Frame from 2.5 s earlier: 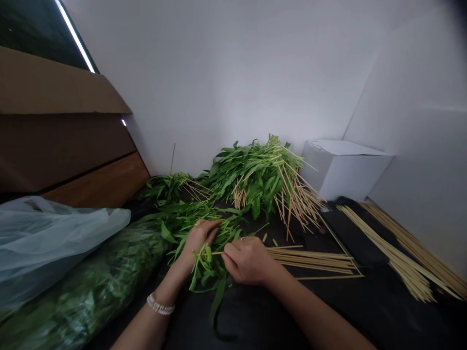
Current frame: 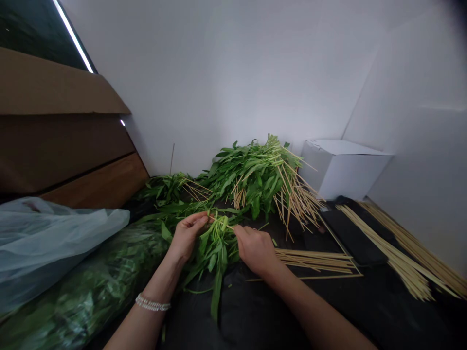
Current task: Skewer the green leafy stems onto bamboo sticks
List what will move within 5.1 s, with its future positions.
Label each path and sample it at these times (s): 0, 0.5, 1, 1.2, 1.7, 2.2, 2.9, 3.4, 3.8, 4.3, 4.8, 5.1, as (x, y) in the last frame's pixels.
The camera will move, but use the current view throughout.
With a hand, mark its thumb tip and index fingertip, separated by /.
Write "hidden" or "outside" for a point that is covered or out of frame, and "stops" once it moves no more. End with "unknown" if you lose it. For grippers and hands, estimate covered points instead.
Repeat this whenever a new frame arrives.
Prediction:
bamboo skewer with leafy stems: (232, 227) (231, 229) (230, 230) (229, 230) (217, 214) (238, 185) (199, 199) (162, 166) hidden hidden hidden hidden
left hand: (209, 218)/(208, 214) (210, 221)/(208, 218) (213, 224)/(212, 217) (216, 224)/(216, 216) (178, 205)/(187, 208) (218, 225)/(222, 231) (204, 200)/(209, 202) (173, 165)/(179, 167) unknown
right hand: (239, 234)/(237, 236) (239, 238)/(234, 234) (238, 238)/(234, 236) (237, 237)/(233, 236) (246, 221)/(244, 224) (256, 215)/(250, 214) (231, 238)/(228, 226) (225, 246)/(221, 232) (228, 244)/(223, 232) (253, 222)/(251, 224) (265, 242)/(262, 244) (267, 244)/(263, 248)

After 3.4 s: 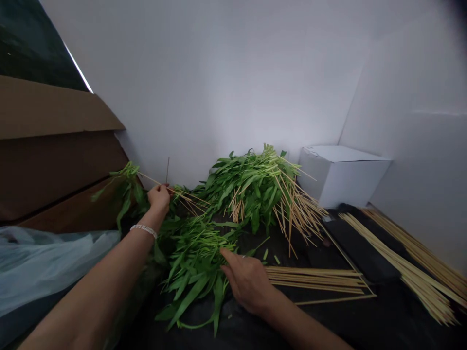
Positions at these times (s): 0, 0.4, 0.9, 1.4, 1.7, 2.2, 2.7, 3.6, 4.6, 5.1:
bamboo skewer with leafy stems: hidden hidden hidden hidden hidden (248, 236) (244, 241) (235, 240) (234, 244) (234, 246)
green leafy stem: hidden hidden hidden hidden (206, 240) (203, 228) (213, 235) (214, 236) (216, 240) (223, 246)
right hand: (225, 268)/(219, 253) (227, 266)/(221, 252) (253, 238)/(251, 241) (268, 260)/(265, 262) (270, 262)/(266, 267) (255, 238)/(251, 239) (240, 244)/(241, 228) (246, 251)/(234, 235) (246, 255)/(234, 240) (242, 254)/(234, 247)

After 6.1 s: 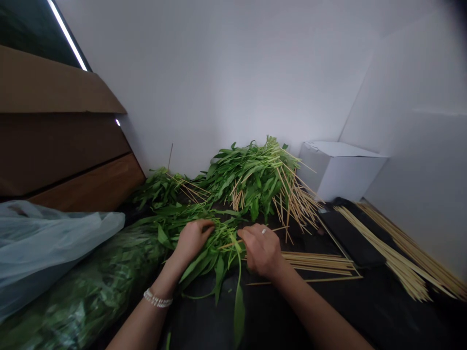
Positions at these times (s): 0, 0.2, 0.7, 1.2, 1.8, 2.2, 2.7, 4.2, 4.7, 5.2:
bamboo skewer with leafy stems: (239, 241) (238, 241) (233, 232) (234, 226) (234, 225) (234, 225) (235, 227) (232, 231) (228, 246) (223, 251)
green leafy stem: (239, 264) (233, 256) (221, 243) (221, 239) (223, 236) (224, 234) (224, 235) hidden hidden hidden
green leafy stem: hidden (208, 231) (194, 202) (203, 210) (211, 217) (213, 217) (215, 218) (220, 225) hidden hidden
left hand: (215, 228)/(217, 226) (212, 233)/(216, 228) (199, 212)/(200, 206) (205, 214)/(206, 209) (214, 217)/(213, 213) (216, 218)/(216, 214) (217, 219)/(217, 215) (223, 227)/(222, 229) (201, 208)/(207, 208) (217, 234)/(221, 231)
right hand: (248, 243)/(235, 234) (246, 241)/(234, 234) (241, 238)/(232, 226) (242, 234)/(234, 222) (244, 234)/(235, 223) (245, 235)/(235, 223) (245, 236)/(236, 224) (242, 239)/(233, 228) (234, 249)/(234, 254) (229, 256)/(231, 260)

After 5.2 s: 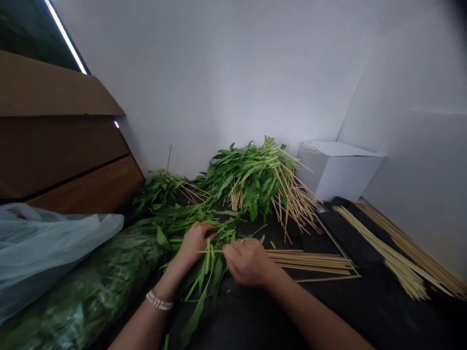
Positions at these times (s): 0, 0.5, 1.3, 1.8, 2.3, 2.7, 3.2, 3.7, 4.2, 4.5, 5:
bamboo skewer with leafy stems: (222, 252) (228, 236) (234, 226) (233, 226) (232, 228) (232, 230) (221, 253) (221, 250) (234, 229) stops
green leafy stem: (215, 231) (207, 212) (214, 218) (214, 218) (215, 220) (219, 225) hidden hidden hidden hidden hidden
green leafy stem: hidden hidden hidden hidden hidden hidden hidden (205, 227) (210, 216) (214, 218) (214, 219)
left hand: (216, 234)/(220, 232) (208, 214)/(209, 209) (215, 219)/(217, 216) (214, 218)/(214, 216) (215, 220)/(214, 219) (220, 226)/(220, 224) (214, 222)/(216, 221) (208, 229)/(211, 228) (211, 216)/(214, 212) (215, 219)/(218, 216) (215, 221)/(215, 218)
right hand: (227, 256)/(229, 260) (233, 242)/(228, 237) (242, 235)/(234, 225) (242, 236)/(234, 225) (242, 237)/(234, 226) (242, 239)/(233, 228) (226, 257)/(228, 262) (226, 256)/(228, 259) (240, 235)/(236, 235) (241, 235)/(236, 229) (241, 237)/(235, 228)

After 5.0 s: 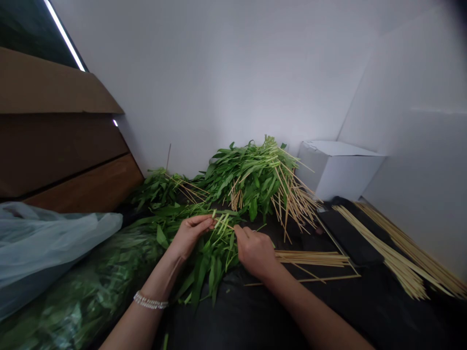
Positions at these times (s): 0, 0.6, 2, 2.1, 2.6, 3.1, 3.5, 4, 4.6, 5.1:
bamboo skewer with leafy stems: (233, 227) (232, 231) (214, 265) (214, 265) (217, 256) (230, 234) (233, 228) (233, 227) (231, 229) (230, 230)
green leafy stem: hidden hidden hidden hidden (211, 231) (208, 213) (211, 215) (213, 217) (215, 221) (214, 223)
left hand: (214, 220)/(214, 217) (217, 227)/(215, 225) (213, 229)/(219, 227) (212, 231)/(218, 229) (211, 231)/(216, 230) (210, 217)/(208, 210) (212, 217)/(212, 214) (212, 218)/(211, 216) (216, 221)/(214, 219) (218, 225)/(215, 222)
right hand: (241, 236)/(234, 227) (239, 240)/(232, 231) (219, 271)/(222, 269) (219, 271)/(223, 270) (222, 263)/(225, 265) (235, 239)/(233, 241) (240, 235)/(235, 228) stops

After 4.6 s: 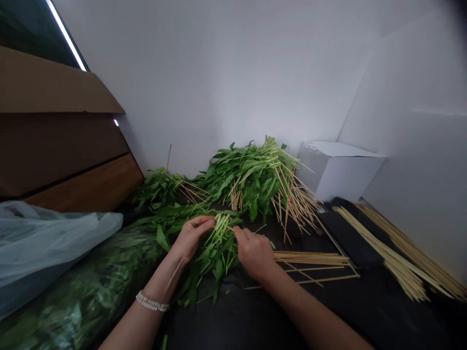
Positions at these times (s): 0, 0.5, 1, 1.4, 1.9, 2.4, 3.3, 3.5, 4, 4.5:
bamboo skewer with leafy stems: (231, 229) (230, 230) (232, 190) (218, 200) (200, 207) (168, 176) (181, 185) hidden hidden hidden
left hand: (216, 222)/(214, 219) (218, 225)/(215, 222) (207, 217)/(199, 205) (224, 226)/(228, 221) (210, 216)/(214, 213) (183, 181)/(185, 181) (187, 185)/(183, 187) (200, 193)/(199, 192) (217, 227)/(220, 228) (205, 223)/(209, 219)
right hand: (241, 238)/(234, 229) (238, 237)/(232, 228) (255, 220)/(248, 217) (244, 227)/(237, 225) (232, 237)/(229, 242) (231, 239)/(227, 238) (233, 237)/(233, 243) (239, 230)/(238, 235) (255, 232)/(256, 235) (264, 247)/(260, 247)

